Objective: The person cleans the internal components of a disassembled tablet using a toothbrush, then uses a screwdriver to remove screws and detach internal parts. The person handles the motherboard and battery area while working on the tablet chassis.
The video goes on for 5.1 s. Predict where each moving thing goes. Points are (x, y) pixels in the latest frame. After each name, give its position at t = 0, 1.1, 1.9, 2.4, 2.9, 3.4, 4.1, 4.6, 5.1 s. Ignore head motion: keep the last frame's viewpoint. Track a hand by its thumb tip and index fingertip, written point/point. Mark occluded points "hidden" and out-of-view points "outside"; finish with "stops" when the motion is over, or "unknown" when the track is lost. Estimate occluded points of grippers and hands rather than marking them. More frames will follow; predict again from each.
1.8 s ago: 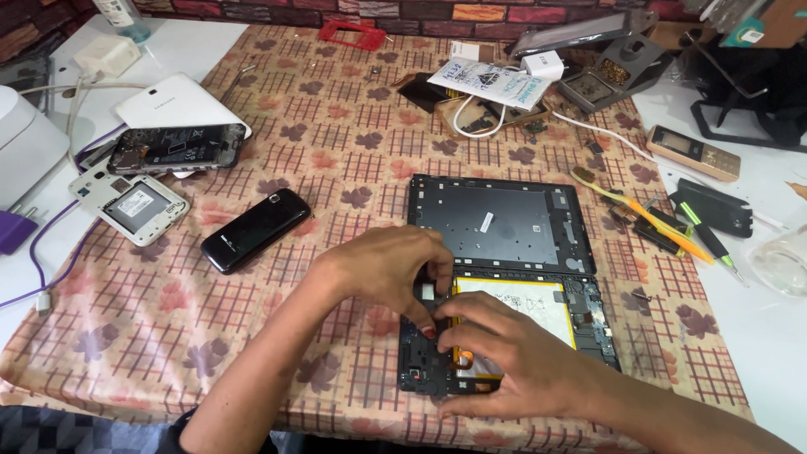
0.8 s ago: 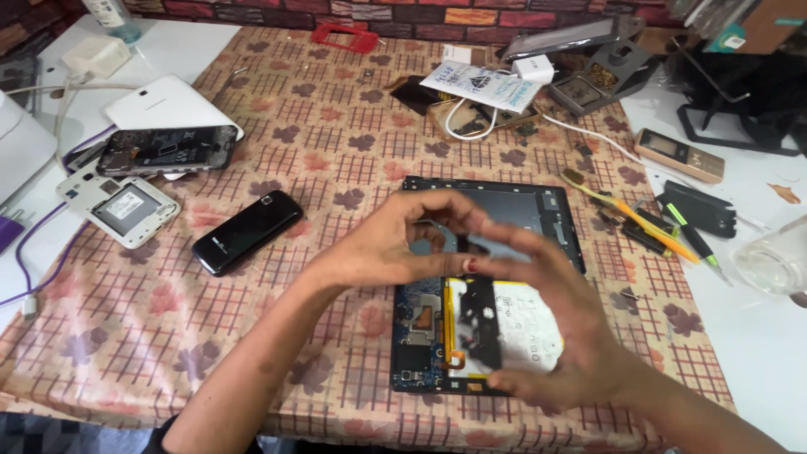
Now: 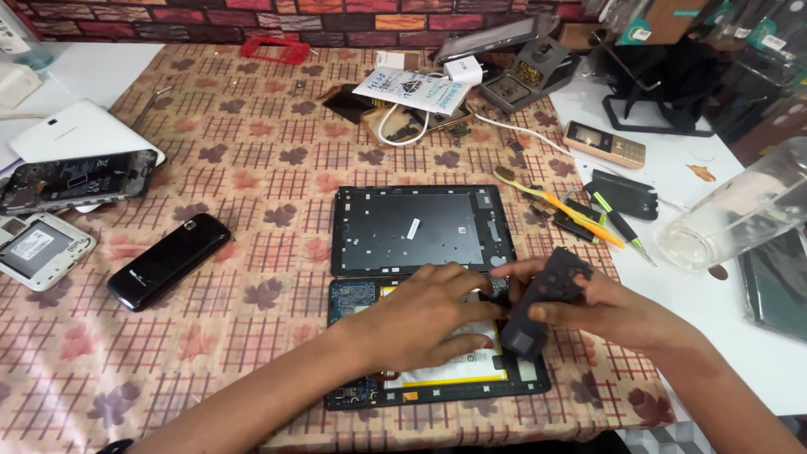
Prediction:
black plastic internal cover strip: (545, 303) (520, 333) (524, 336) (525, 333) (526, 341) (525, 335) (517, 320) (519, 334) (519, 334)
black and green screwdriver: (618, 221) (618, 221) (618, 221) (618, 221) (618, 221) (618, 221) (616, 214) (666, 187) (527, 185)
left hand: (484, 351)/(496, 319) (474, 316)/(489, 278) (491, 368)/(505, 336) (500, 376)/(510, 339) (493, 367)/(510, 334) (490, 370)/(506, 341) (509, 433)/(500, 389) (493, 325)/(491, 321) (412, 210)/(411, 208)
right hand: (532, 313)/(505, 275) (536, 394)/(494, 281) (538, 393)/(504, 301) (541, 389)/(508, 287) (538, 344)/(534, 329) (551, 303)/(546, 286) (642, 265)/(632, 210) (657, 227)/(737, 152) (509, 228)/(573, 119)

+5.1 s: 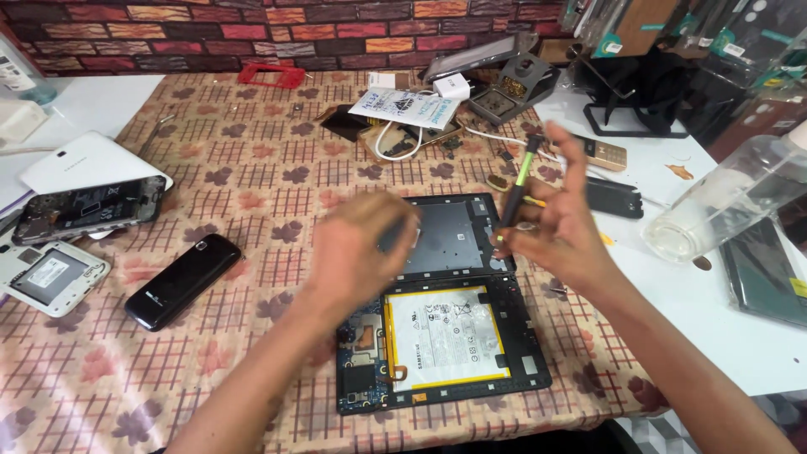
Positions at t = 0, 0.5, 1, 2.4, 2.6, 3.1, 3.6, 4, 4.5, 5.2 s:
black and green screwdriver: (517, 192) (490, 198) (488, 201) (505, 197) (540, 225) (548, 237) (542, 236) (543, 235) (518, 266) (534, 258)
left hand: (411, 218)/(410, 218) (389, 210)/(387, 202) (405, 231)/(403, 226) (440, 280)/(442, 271) (476, 331)/(491, 298) (496, 369)/(506, 330) stops
right hand: (503, 232)/(556, 129) (482, 222)/(512, 154) (483, 225)/(511, 158) (492, 221)/(536, 153) (525, 248)/(570, 177) (535, 258)/(574, 189) (527, 256)/(566, 187) (529, 255)/(568, 187) (519, 288)/(522, 239) (528, 267)/(550, 233)

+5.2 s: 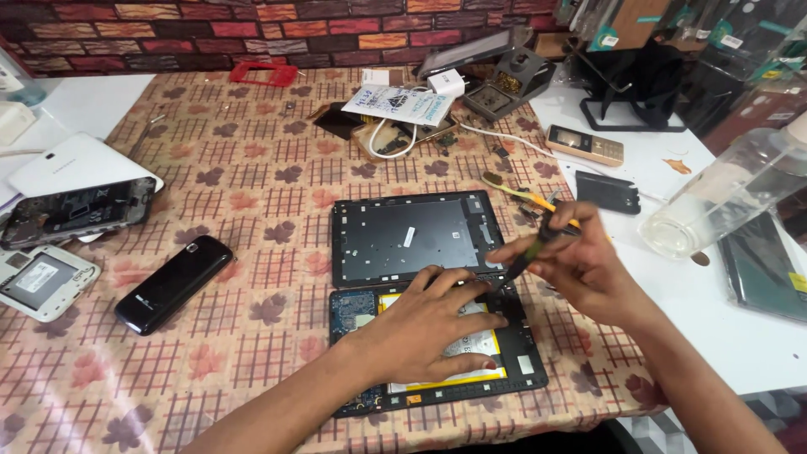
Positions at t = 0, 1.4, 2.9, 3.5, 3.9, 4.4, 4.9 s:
black and green screwdriver: (526, 255) (516, 228) (509, 203) (541, 263) (540, 262) (544, 263) (545, 275)
left hand: (488, 367)/(499, 324) (446, 269)/(453, 254) (451, 279)/(457, 268) (490, 379)/(504, 362) stops
right hand: (520, 264)/(542, 229) (513, 254)/(538, 188) (504, 224)/(542, 160) (542, 279)/(563, 208) (539, 278)/(561, 208) (546, 278)/(568, 211) (544, 298)/(574, 233)

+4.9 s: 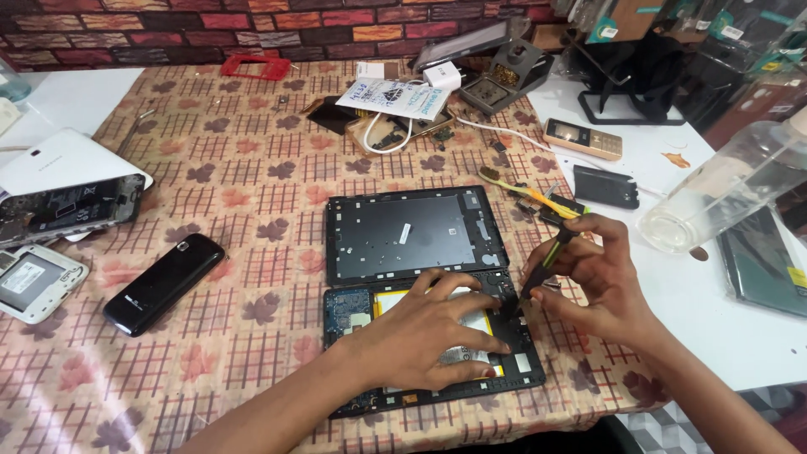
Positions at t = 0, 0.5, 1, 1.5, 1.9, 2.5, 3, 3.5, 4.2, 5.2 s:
black and green screwdriver: (541, 271) (540, 280) (537, 274) (543, 275) (551, 266) (555, 300) (536, 278) (455, 192) (412, 197) (514, 301)
left hand: (485, 378)/(502, 359) (486, 380)/(501, 359) (485, 381)/(502, 359) (485, 381)/(502, 358) (486, 381)/(504, 361) (483, 382)/(502, 359) (479, 382)/(501, 358) (478, 376)/(496, 354) (480, 377)/(495, 355) (472, 398)/(494, 373)
right hand: (540, 294)/(570, 228) (539, 306)/(566, 248) (538, 292)/(547, 289) (548, 290)/(566, 248) (549, 275)/(587, 228) (562, 309)/(584, 283) (535, 297)/(561, 249) (459, 190)/(490, 143) (411, 202)/(439, 154) (519, 320)/(505, 254)

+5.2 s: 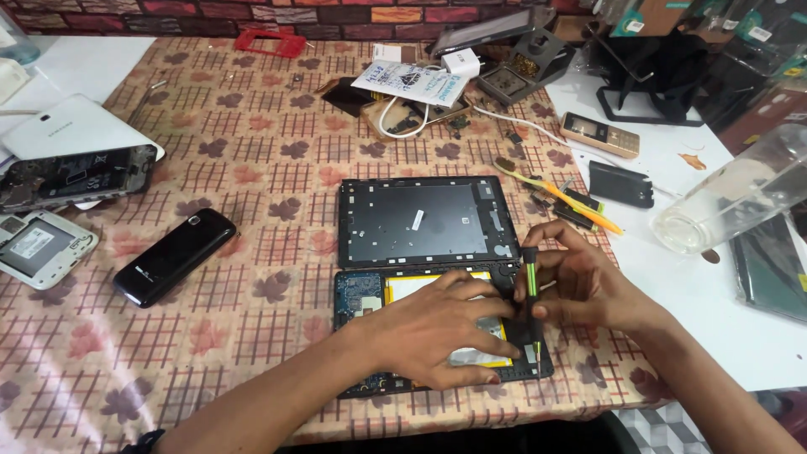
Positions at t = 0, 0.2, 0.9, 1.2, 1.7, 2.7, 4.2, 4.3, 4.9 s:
black and green screwdriver: (531, 293) (530, 290) (537, 313) (536, 314) (543, 292) (534, 301) (557, 345) (557, 330) (557, 331)
right hand: (535, 312)/(524, 245) (534, 301)/(532, 235) (544, 330)/(535, 266) (542, 330)/(531, 267) (544, 307)/(561, 238) (535, 316)/(549, 249) (559, 366)/(588, 323) (541, 361)/(594, 293) (559, 355)/(599, 297)

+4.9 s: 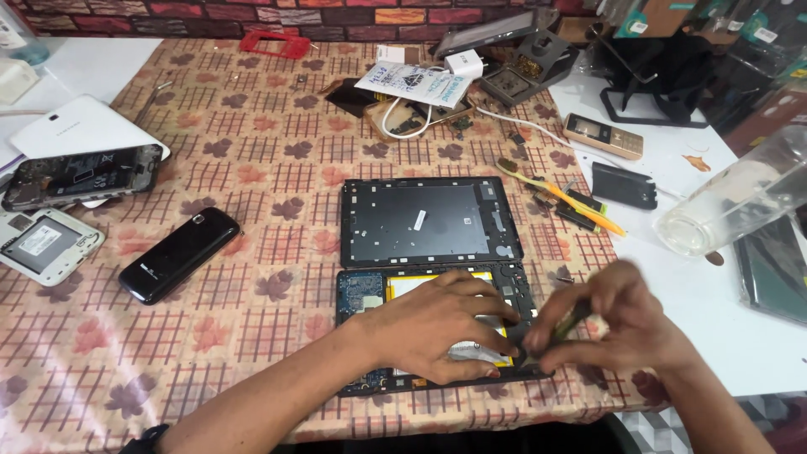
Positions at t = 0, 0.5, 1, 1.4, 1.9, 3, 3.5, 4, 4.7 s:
black and green screwdriver: (559, 330) (558, 326) (614, 213) (596, 197) (587, 170) (472, 253) (458, 264) (445, 328) (437, 368)
small silver metal shield plate: hidden hidden hidden hidden hidden (396, 308) (401, 331) (385, 342) (381, 357)
left hand: (478, 377)/(503, 359) (479, 381)/(506, 361) (434, 247)/(440, 231) (400, 220)/(390, 217) (379, 209)/(375, 207) (399, 297)/(415, 283) (379, 327)/(403, 313) (362, 330)/(379, 316) (358, 353)/(374, 323)
right hand: (560, 355)/(601, 297) (544, 352)/(596, 291) (612, 208)/(644, 153) (586, 213)/(589, 202) (574, 193)/(575, 175) (439, 282)/(431, 268) (431, 294)/(428, 287) (425, 355)/(414, 344) (421, 371)/(397, 358)

